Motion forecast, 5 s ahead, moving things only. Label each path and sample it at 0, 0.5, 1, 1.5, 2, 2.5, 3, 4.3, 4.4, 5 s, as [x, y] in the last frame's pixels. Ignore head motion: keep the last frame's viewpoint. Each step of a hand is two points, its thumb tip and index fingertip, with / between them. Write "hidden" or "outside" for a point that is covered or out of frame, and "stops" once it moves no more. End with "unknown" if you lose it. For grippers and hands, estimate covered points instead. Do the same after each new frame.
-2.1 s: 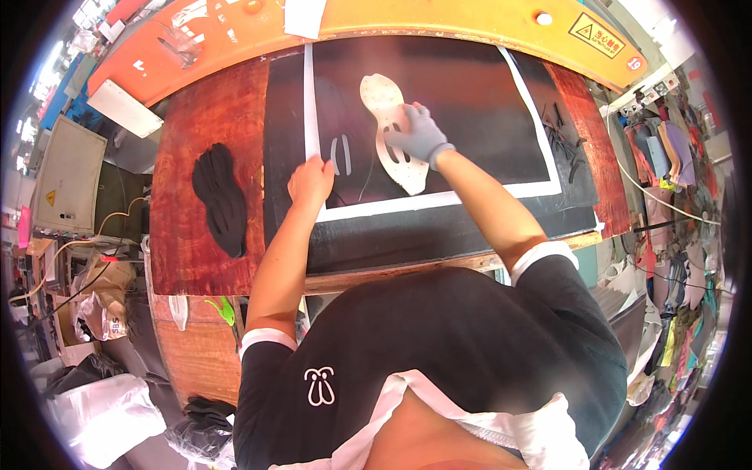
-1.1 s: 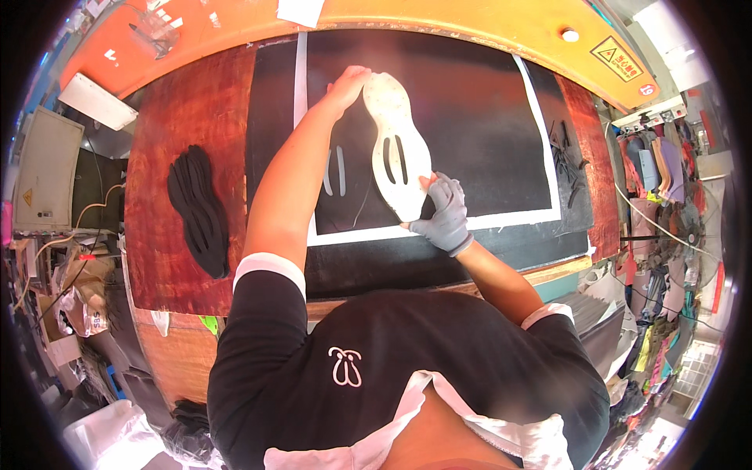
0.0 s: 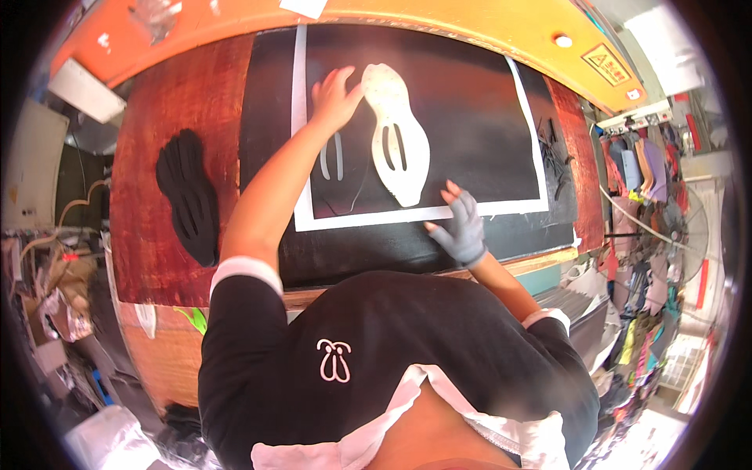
cream sole-shaped cutting die: [396, 133] [396, 133] [396, 133] [396, 133] [396, 133] [396, 133] [416, 125] [447, 113] [452, 113] [451, 128]
sliding wooden press table with black mat: [370, 176] [419, 176] [435, 144] [440, 141] [453, 125] [432, 151] [431, 170] stops
left hand: [363, 87]/[350, 69] [454, 292]/[445, 292] [421, 162]/[410, 173] [417, 147]/[405, 160] [423, 149]/[406, 162] [435, 270]/[422, 276] [463, 256]/[463, 242] [452, 180]/[432, 190] [454, 182]/[433, 191] [473, 83]/[454, 64]
right hand: [433, 225]/[446, 199] [522, 268]/[529, 266] [636, 131]/[627, 127] [553, 165]/[550, 168] [556, 171]/[554, 173] [560, 240]/[561, 236] [449, 156]/[478, 107] [547, 109]/[527, 102] [546, 113]/[529, 103] [531, 221]/[545, 167]

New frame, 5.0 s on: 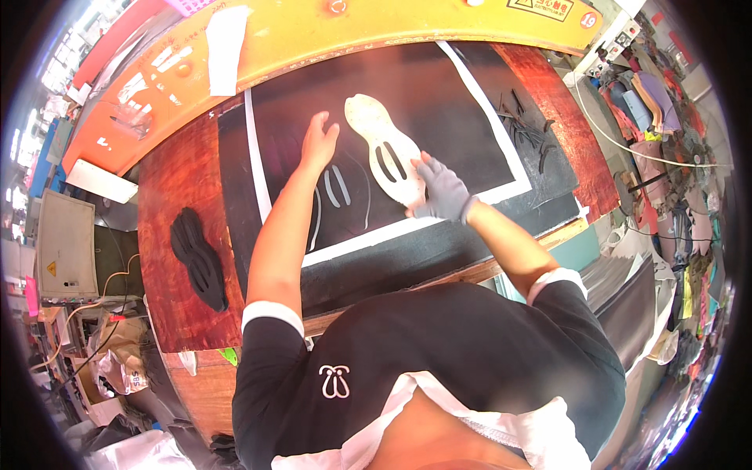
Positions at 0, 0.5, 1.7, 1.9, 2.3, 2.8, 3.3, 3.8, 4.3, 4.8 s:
cream sole-shaped cutting die: [385, 149] [390, 159] [376, 109] [376, 109] [376, 109] [376, 109] [376, 109] [376, 109] [387, 136] [385, 146]
sliding wooden press table with black mat: [370, 194] [370, 194] [385, 178] [434, 188] [429, 201] [390, 89] [356, 84] [327, 138] [358, 199] [358, 199]
left hand: [336, 123]/[325, 113] [346, 99]/[346, 95] [367, 240]/[368, 231] [422, 282]/[416, 289] [381, 262]/[374, 279] [341, 91]/[335, 102] [321, 93]/[317, 100] [344, 203]/[340, 212] [370, 253]/[360, 241] [369, 218]/[364, 202]
right hand: [411, 211]/[416, 161] [406, 208]/[411, 169] [455, 261]/[459, 249] [498, 258]/[503, 256] [604, 109]/[593, 117] [469, 76]/[473, 71] [439, 74]/[442, 74] [444, 142]/[450, 126] [357, 167]/[380, 122] [365, 152]/[376, 135]

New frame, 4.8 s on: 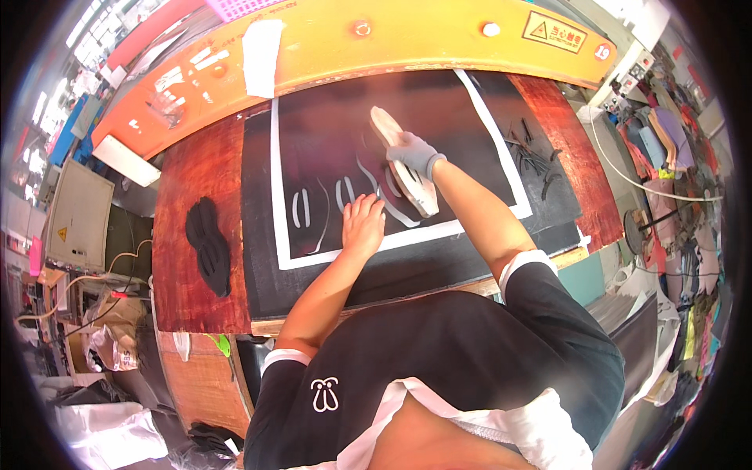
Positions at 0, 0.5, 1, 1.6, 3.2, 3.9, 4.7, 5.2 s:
cream sole-shaped cutting die: [403, 161] [418, 152] [427, 159] [428, 167] [429, 153] stops
sliding wooden press table with black mat: [382, 200] [382, 200] [382, 200] [382, 200] [393, 197] [450, 213] [456, 213] [428, 232]
left hand: [383, 218]/[381, 202] [407, 211]/[404, 190] [406, 211]/[402, 190] [401, 116]/[392, 103] [374, 173]/[370, 159] [405, 245]/[395, 254] [393, 219]/[382, 226] [397, 266]/[387, 268]
right hand: [387, 155]/[398, 143] [418, 128]/[413, 128] [423, 153]/[439, 132] [457, 211]/[466, 182] [472, 265]/[479, 257] [579, 144]/[568, 146] [505, 206]/[508, 203] [505, 253]/[511, 248]

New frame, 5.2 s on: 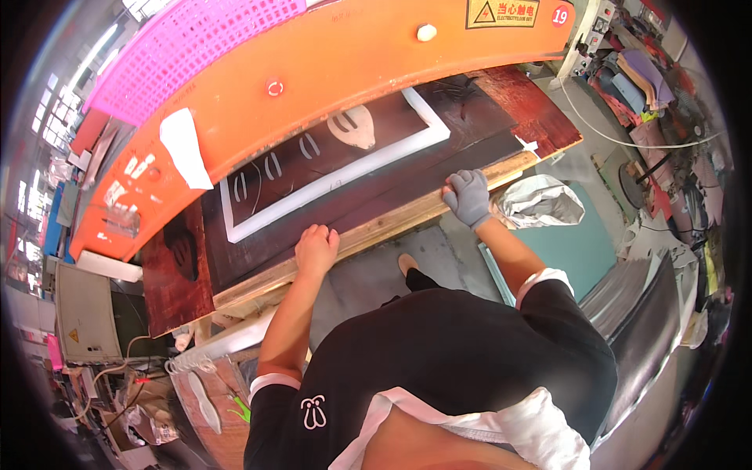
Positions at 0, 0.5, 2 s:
cream sole-shaped cutting die: [350, 123] [344, 115] [365, 105]
sliding wooden press table with black mat: [347, 188] [318, 156] [337, 154]
left hand: [333, 234]/[325, 239] [331, 242]/[325, 244] [331, 148]/[340, 160]
right hand: [445, 190]/[451, 183] [327, 127]/[345, 98] [352, 86]/[344, 90]

